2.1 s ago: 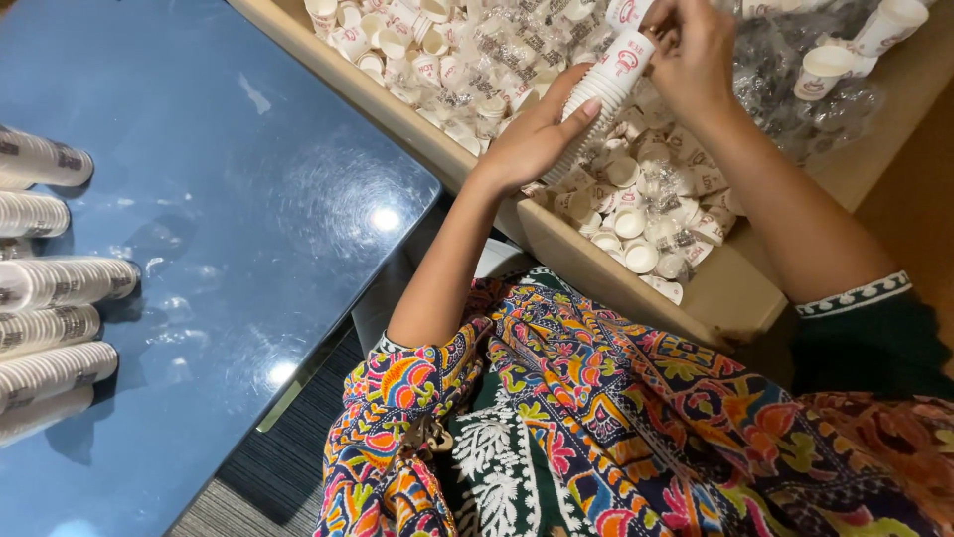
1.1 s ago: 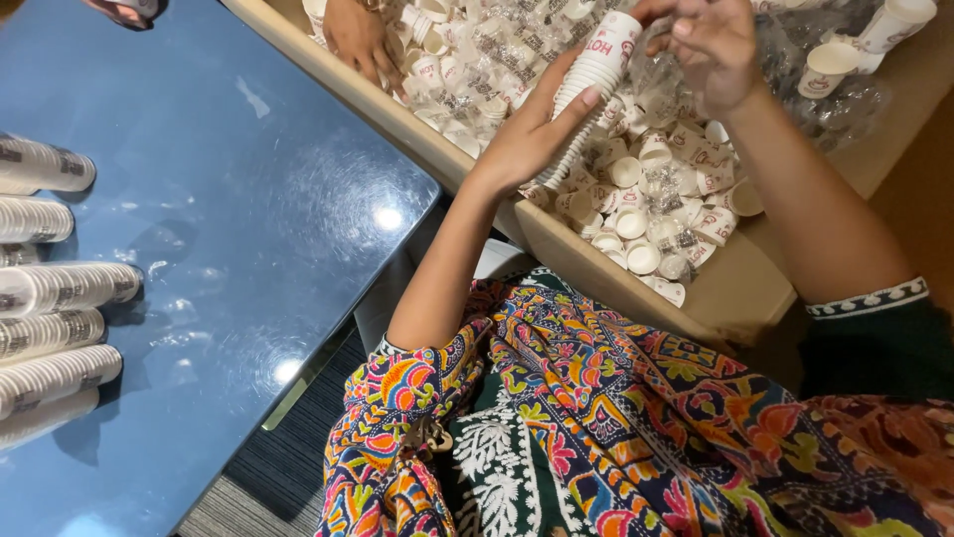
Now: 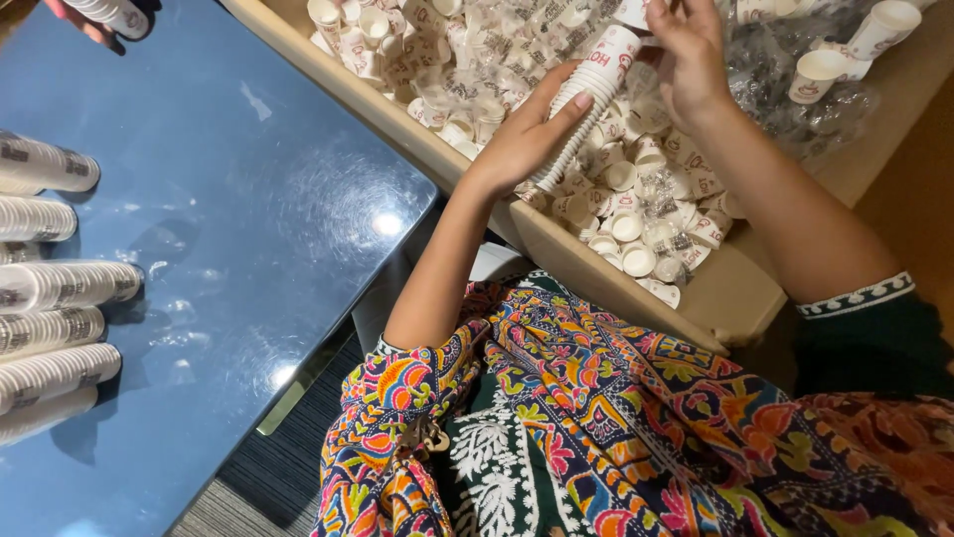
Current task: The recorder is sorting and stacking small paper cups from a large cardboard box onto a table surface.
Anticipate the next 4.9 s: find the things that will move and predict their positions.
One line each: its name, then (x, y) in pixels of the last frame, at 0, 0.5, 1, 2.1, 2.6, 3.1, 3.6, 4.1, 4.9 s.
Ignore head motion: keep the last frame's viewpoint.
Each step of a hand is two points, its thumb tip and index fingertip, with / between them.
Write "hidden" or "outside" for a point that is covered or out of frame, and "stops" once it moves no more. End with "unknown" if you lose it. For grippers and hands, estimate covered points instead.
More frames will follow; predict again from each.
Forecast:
tall stack of white paper cups: (587, 101) (573, 81) (561, 85) (575, 86) (598, 118) (585, 98) (579, 97) (574, 93) (545, 75)
clear plastic sleeve: hidden hidden hidden hidden hidden (634, 24) (618, 17) (597, 31) (549, 37)
white paper cup with red print: (634, 12) (594, 22) hidden hidden hidden hidden hidden hidden hidden
left hand: (584, 100)/(580, 62) (577, 79)/(562, 30) (560, 70)/(551, 27) (573, 79)/(565, 36) (594, 104)/(601, 70) (580, 95)/(574, 54) (575, 93)/(548, 54) (572, 90)/(567, 43) (536, 61)/(527, 37)
right hand: (654, 1)/(649, 5) (639, 23)/(617, 8) (586, 135)/(587, 86) (609, 117)/(605, 100) (610, 55)/(609, 60) (614, 42)/(615, 13) (637, 14)/(636, 11) (635, 35)/(626, 27) (572, 116)/(570, 45)

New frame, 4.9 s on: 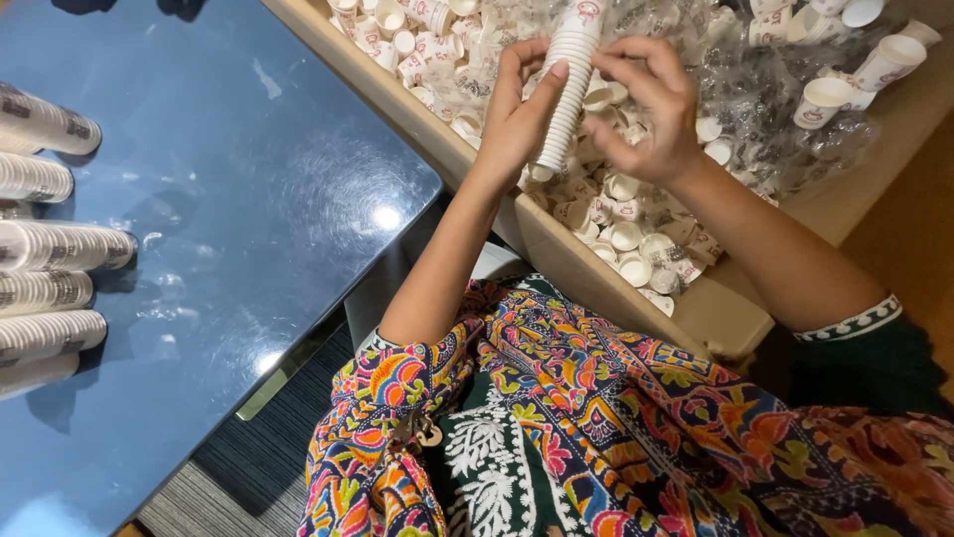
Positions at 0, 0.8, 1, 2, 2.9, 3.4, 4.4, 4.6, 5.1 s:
tall stack of white paper cups: (568, 82) (578, 59) (592, 48) (642, 120) (598, 136) (589, 131) (604, 81) (613, 82) (603, 91)
clear plastic sleeve: (577, 45) (577, 50) (589, 43) (639, 104) (598, 125) (588, 125) (601, 66) (609, 70) (600, 88)
left hand: (561, 67)/(552, 43) (542, 53)/(542, 64) (570, 74)/(565, 81) (568, 76)/(563, 92) (586, 126)/(589, 107) (572, 108)/(571, 92) (577, 86)/(577, 64) (583, 108)/(591, 63) (592, 95)/(590, 82)
right hand: (592, 124)/(598, 55) (594, 104)/(615, 46) (634, 64)/(653, 55) (644, 90)/(651, 62) (615, 100)/(608, 65) (596, 170)/(587, 119) (592, 126)/(609, 81) (588, 113)/(626, 70) (594, 116)/(616, 73)

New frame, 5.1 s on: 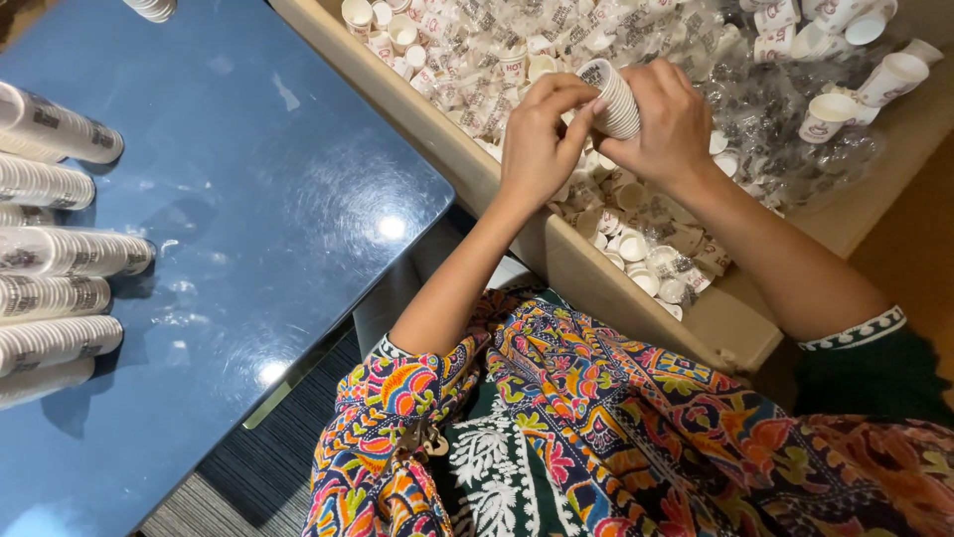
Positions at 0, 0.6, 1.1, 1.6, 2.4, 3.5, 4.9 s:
tall stack of white paper cups: (611, 101) (605, 114) (435, 88) (60, 317) (48, 335) stops
clear plastic sleeve: (608, 98) (605, 114) (431, 84) (60, 317) (48, 335) stops
left hand: (600, 105)/(598, 92) (568, 76)/(549, 56) (484, 84)/(467, 56) (134, 278)/(63, 324) (440, 145)/(408, 125) (576, 158)/(573, 142) (580, 180)/(559, 161)
right hand: (601, 125)/(624, 84) (595, 120)/(621, 96) (627, 103)/(657, 64) (635, 119)/(664, 59) (598, 156)/(593, 123) (647, 112)/(657, 79) (631, 147)/(624, 130)

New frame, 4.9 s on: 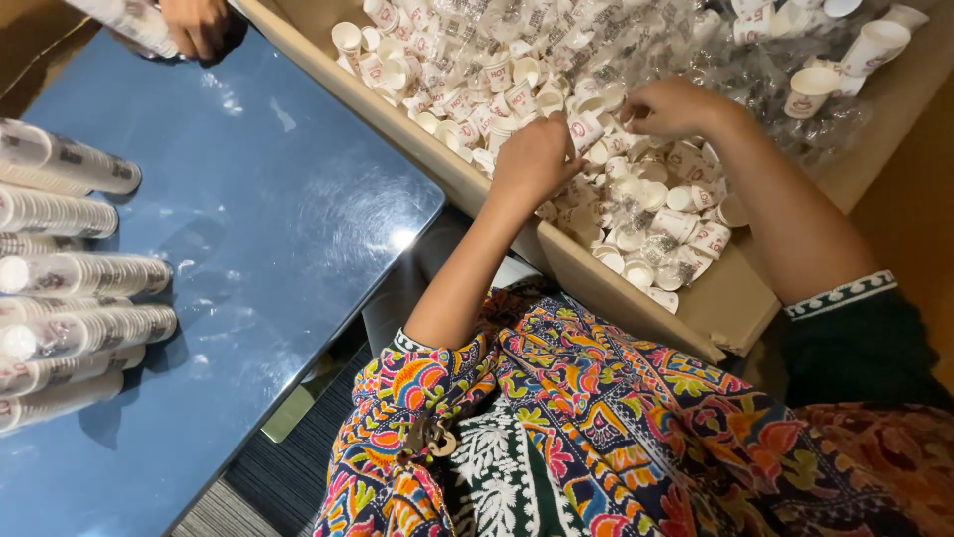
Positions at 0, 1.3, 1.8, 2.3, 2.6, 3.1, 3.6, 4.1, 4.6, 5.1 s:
short stack of white paper cups: (583, 131) (603, 114) (592, 102) (589, 119) (594, 126) (597, 130) (591, 118) (587, 103) (588, 103) (593, 119)
few nested white paper cups: hidden hidden hidden hidden hidden hidden (617, 85) (643, 64) (606, 93) hidden
left hand: (581, 164)/(559, 146) (603, 136)/(571, 92) (590, 112)/(570, 74) (597, 136)/(571, 104) (600, 142)/(575, 107) (600, 150)/(580, 111) (597, 131)/(575, 101) (587, 112)/(584, 88) (598, 115)/(580, 73) (608, 126)/(592, 117)
right hand: (632, 130)/(624, 114) (605, 143)/(604, 75) (619, 95)/(586, 50) (599, 197)/(595, 187) (590, 203)/(569, 176) (571, 192)/(568, 174) (599, 111)/(608, 75) (679, 38)/(624, 49) (621, 64)/(584, 81) (643, 187)/(641, 171)

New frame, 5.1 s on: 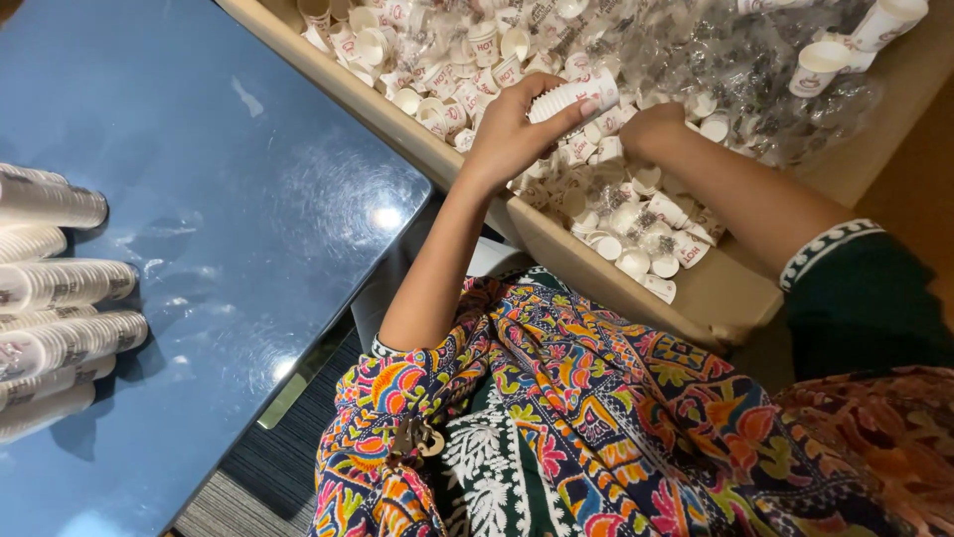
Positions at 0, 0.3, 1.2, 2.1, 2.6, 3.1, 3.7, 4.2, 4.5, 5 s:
white paper cup with red print: hidden hidden hidden hidden hidden hidden (615, 65) (613, 49) (607, 72) (592, 68)
left hand: (589, 107)/(574, 97) (594, 117)/(573, 105) (588, 103)/(566, 86) (586, 116)/(562, 89) (575, 101)/(555, 84) (579, 93)/(565, 87) (596, 115)/(574, 114) (595, 111)/(572, 113) (594, 112)/(577, 107) (585, 102)/(574, 73)
right hand: (634, 165)/(631, 148) (616, 125)/(622, 113) (657, 53)/(643, 56) (574, 162)/(579, 139) (620, 73)/(617, 43) (609, 113)/(596, 94) (610, 67)/(611, 61) (635, 58)/(648, 51) (620, 66)/(644, 68) (615, 59)/(612, 35)

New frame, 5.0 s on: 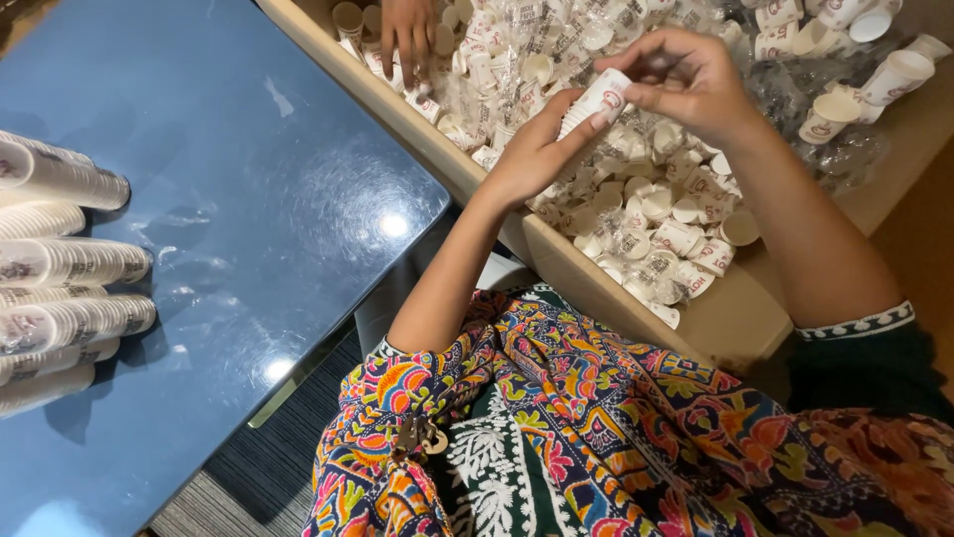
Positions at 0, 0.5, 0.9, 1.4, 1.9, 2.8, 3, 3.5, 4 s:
short stack of white paper cups: (593, 104) (596, 116) (600, 113) (604, 121) (604, 119) (599, 113) (602, 109) (595, 113) (585, 90)
white paper cup with red print: hidden hidden hidden hidden hidden hidden hidden (622, 85) (600, 73)
left hand: (600, 122)/(591, 95) (603, 125)/(576, 123) (606, 124)/(585, 118) (611, 132)/(591, 117) (609, 132)/(589, 119) (606, 125)/(588, 116) (608, 122)/(590, 114) (600, 123)/(573, 125) (590, 97)/(580, 77)
right hand: (631, 83)/(629, 62) (612, 110)/(590, 129) (581, 255)/(572, 246) (589, 274)/(589, 263) (566, 257)/(569, 238) (561, 207)/(586, 209) (617, 177)/(597, 148) (632, 78)/(634, 62) (628, 55)/(606, 80)

